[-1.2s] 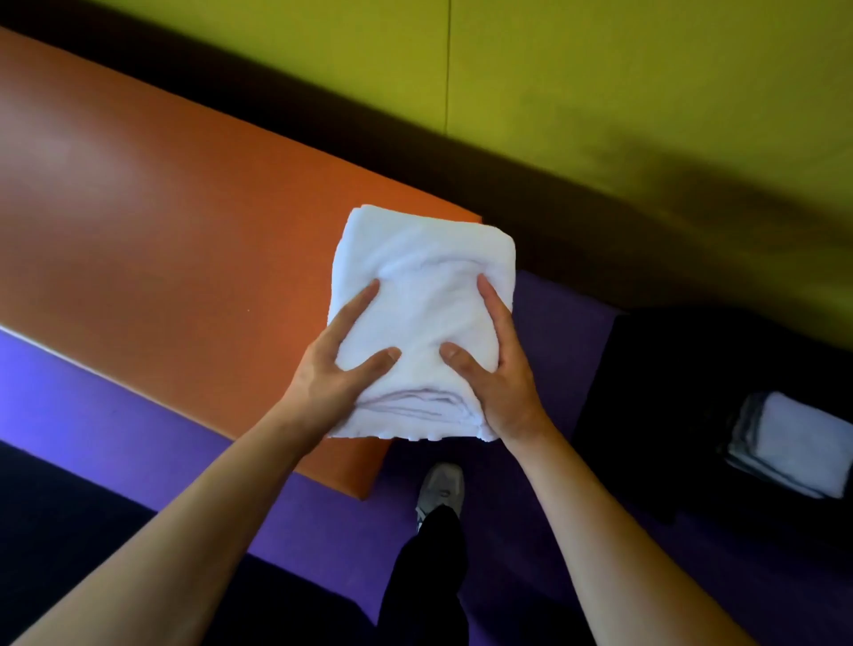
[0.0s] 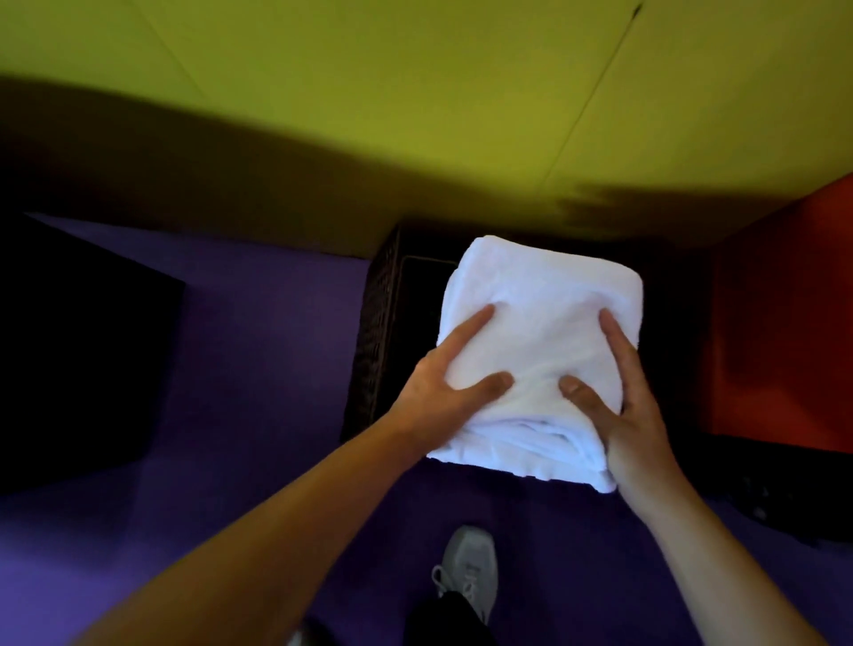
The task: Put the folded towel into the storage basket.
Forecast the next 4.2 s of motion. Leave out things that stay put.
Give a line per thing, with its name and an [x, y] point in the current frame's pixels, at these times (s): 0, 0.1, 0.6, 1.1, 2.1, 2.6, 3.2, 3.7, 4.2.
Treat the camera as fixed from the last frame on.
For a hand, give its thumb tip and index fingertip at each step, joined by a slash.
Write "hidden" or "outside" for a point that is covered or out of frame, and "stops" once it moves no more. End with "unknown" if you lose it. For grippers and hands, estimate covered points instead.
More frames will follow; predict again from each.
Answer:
folded white towel: [537, 360] [499, 362] [460, 369] [454, 392] [442, 427] [442, 427] [442, 427] hidden hidden
dark brown woven basket lid: [373, 336] [373, 336] [373, 336] [373, 336] [373, 336] [382, 327] [400, 348] [474, 352] [517, 361]
left hand: [510, 370]/[494, 304] [480, 360]/[470, 304] [452, 355]/[440, 313] [454, 380]/[467, 347] [446, 398]/[478, 361] [385, 396]/[371, 356] [403, 468]/[404, 415] [441, 466]/[449, 422] [418, 389]/[389, 345]
right hand: [567, 382]/[603, 310] [526, 363]/[561, 308] [483, 352]/[502, 314] [472, 376]/[478, 349] [489, 392]/[480, 373] [455, 365]/[445, 342] [489, 270]/[511, 246] [631, 395]/[636, 387] [664, 447]/[671, 441]

